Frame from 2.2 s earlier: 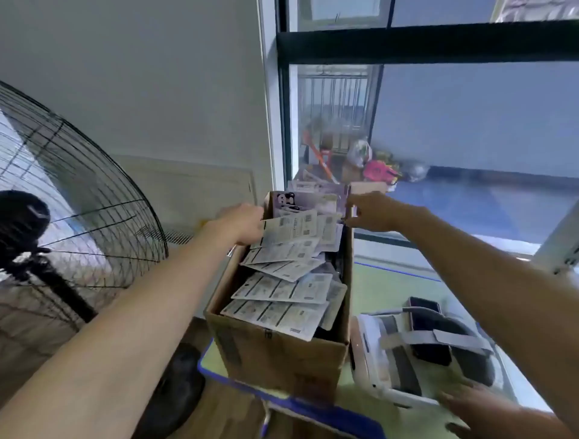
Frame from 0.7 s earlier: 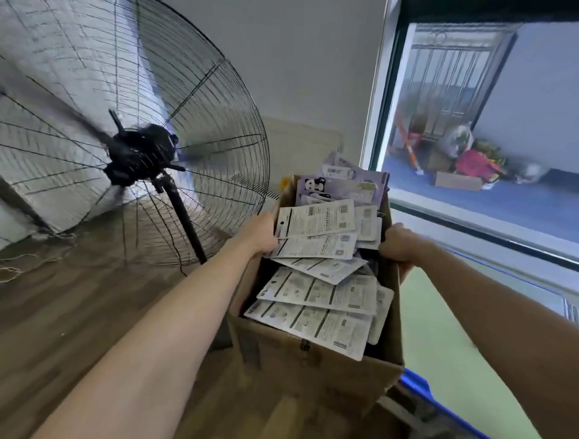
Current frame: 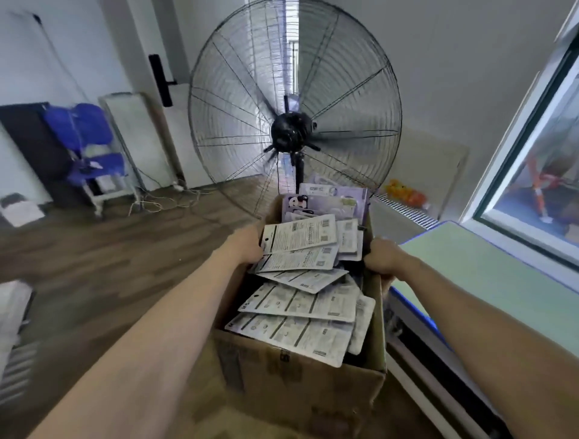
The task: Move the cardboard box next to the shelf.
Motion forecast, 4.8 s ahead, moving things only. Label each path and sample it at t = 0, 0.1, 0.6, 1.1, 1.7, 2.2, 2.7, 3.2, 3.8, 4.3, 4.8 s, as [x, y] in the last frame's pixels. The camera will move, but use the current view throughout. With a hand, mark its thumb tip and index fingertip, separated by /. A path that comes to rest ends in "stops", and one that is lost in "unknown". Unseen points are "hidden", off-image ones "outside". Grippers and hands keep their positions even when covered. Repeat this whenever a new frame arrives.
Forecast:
cardboard box: [303, 303] [278, 307] [170, 316] [65, 383] outside outside outside outside hidden hidden outside
left hand: [259, 242]/[250, 233] [229, 256]/[214, 246] [80, 303]/[63, 308] outside outside outside outside unknown
right hand: [367, 255]/[372, 257] [338, 265]/[340, 267] [204, 247]/[206, 244] [82, 292]/[79, 283] outside outside outside outside outside unknown

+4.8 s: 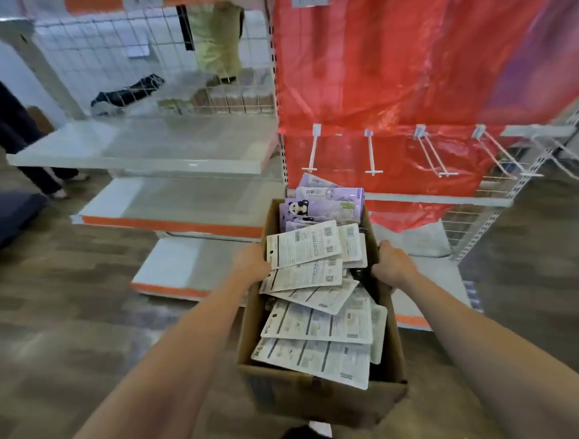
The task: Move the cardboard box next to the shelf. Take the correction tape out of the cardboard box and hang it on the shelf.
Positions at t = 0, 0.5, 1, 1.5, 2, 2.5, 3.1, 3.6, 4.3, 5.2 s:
cardboard box: [318, 312] [344, 300] [340, 344] [345, 361] [344, 360] [342, 361] stops
panda correction tape pack: [304, 244] [304, 244] [304, 244] [304, 244] [304, 244] [304, 244] [343, 345] [341, 342] [349, 317] [359, 310]
purple 36 correction tape pack: hidden hidden hidden hidden hidden hidden [362, 363] [362, 363] [362, 363] [364, 334]
left hand: [266, 263]/[266, 264] [323, 243]/[323, 239] [332, 294]/[338, 292] [336, 323]/[340, 323] [337, 323]/[340, 322] [341, 325]/[343, 323] [347, 328]/[353, 325] [345, 326]/[351, 322] [350, 315]/[353, 307] [350, 310]/[355, 306]
right hand: [377, 267]/[381, 256] [408, 303]/[431, 301] [373, 372]/[389, 375] [370, 386]/[382, 390] [367, 385]/[375, 386] [377, 387]/[384, 387] [373, 352]/[384, 351] [361, 349]/[372, 348] [374, 352]/[375, 346] [367, 336]/[374, 332]

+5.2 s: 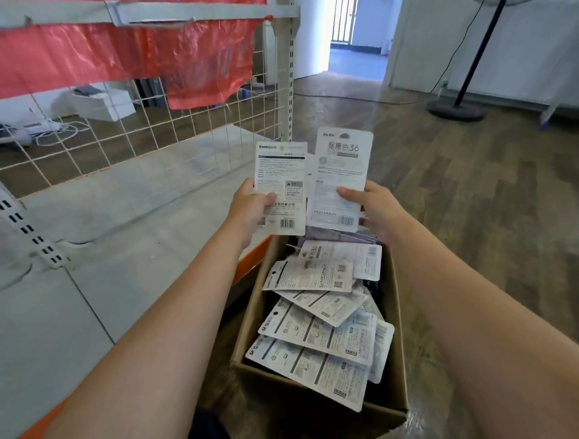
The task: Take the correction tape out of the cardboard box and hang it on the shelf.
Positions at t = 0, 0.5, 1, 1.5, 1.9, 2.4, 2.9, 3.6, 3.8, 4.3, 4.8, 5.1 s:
panda correction tape pack: [280, 188] [273, 161] [262, 174] [280, 185] [268, 181] [262, 155] [257, 202] [268, 49] outside hidden hidden hidden
purple 36 correction tape pack: [339, 180] [347, 144] [317, 155] [289, 143] [301, 151] [339, 143] [310, 181] outside hidden hidden hidden hidden
left hand: [272, 194]/[271, 181] [260, 149]/[260, 137] [248, 163]/[228, 147] [315, 145]/[279, 161] [286, 165]/[301, 155] [254, 159]/[259, 151] [257, 197]/[257, 187] outside unknown
right hand: [337, 192]/[335, 183] [346, 157]/[341, 148] [312, 177]/[308, 158] [314, 153]/[278, 158] [285, 172]/[322, 150] [328, 167]/[346, 159] [301, 205]/[314, 197] outside outside unknown

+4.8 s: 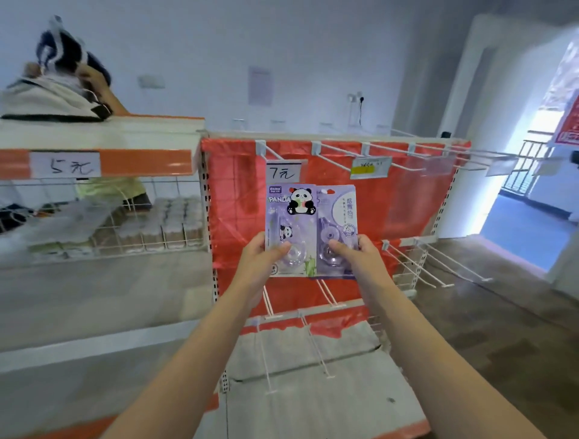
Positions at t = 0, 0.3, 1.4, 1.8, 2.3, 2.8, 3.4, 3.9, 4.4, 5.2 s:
panda correction tape pack: [291, 231] [298, 217] [290, 207] [286, 209] [281, 207] [279, 207] [268, 195] [264, 186] [269, 185] [269, 185]
purple 36 correction tape pack: [337, 231] [339, 220] [358, 203] [350, 203] [345, 203] [347, 202] [334, 194] [322, 187] stops
left hand: [289, 243]/[289, 237] [297, 229]/[295, 218] [288, 216]/[285, 210] [283, 219]/[279, 216] [278, 221]/[278, 216] [276, 215]/[268, 212] [270, 201]/[257, 208] [264, 198]/[261, 202] [272, 231]/[265, 237] [374, 389]/[364, 373]
right hand: [326, 242]/[337, 245] [331, 227]/[343, 232] [355, 209]/[361, 210] [349, 205]/[358, 209] [342, 205]/[347, 208] [347, 205]/[353, 211] [331, 199]/[337, 200] [319, 191]/[330, 195] [330, 230]/[340, 229] [420, 404]/[430, 392]

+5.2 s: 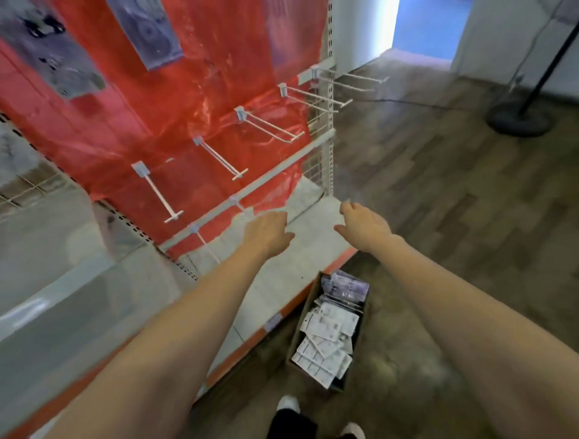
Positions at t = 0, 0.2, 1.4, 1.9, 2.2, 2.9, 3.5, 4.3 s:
panda correction tape pack: [324, 327] [324, 327] [321, 330] [329, 329] [325, 321] [307, 319] [310, 321] [305, 312]
purple 36 correction tape pack: [340, 318] [340, 318] [340, 318] [340, 318] [340, 318] [335, 316] [336, 320] [337, 299]
left hand: [292, 229]/[281, 221] [315, 264]/[306, 254] [316, 316]/[314, 308] [318, 318]/[313, 310] [329, 313]/[324, 308] [308, 313]/[306, 306] [312, 315]/[310, 306] [307, 304]/[305, 296]
right hand: [333, 221]/[341, 207] [351, 260]/[357, 250] [326, 318]/[333, 308] [338, 320]/[341, 319] [339, 317]/[338, 316] [340, 328]/[344, 310] [329, 329]/[348, 311] [336, 309]/[339, 300]

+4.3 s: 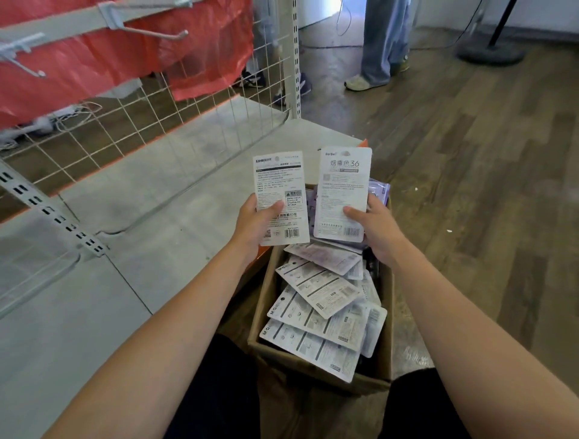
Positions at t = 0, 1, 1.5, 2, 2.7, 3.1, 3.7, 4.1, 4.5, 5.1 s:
panda correction tape pack: [281, 198] [268, 200] [261, 192] outside hidden hidden hidden hidden hidden hidden
purple 36 correction tape pack: [342, 194] [306, 202] [309, 196] outside hidden hidden hidden hidden hidden hidden
left hand: [282, 205]/[278, 193] [288, 209]/[286, 201] [265, 203]/[260, 196] outside unknown
right hand: [343, 209]/[345, 197] [298, 217]/[320, 200] [305, 211]/[322, 193] [319, 5]/outside unknown

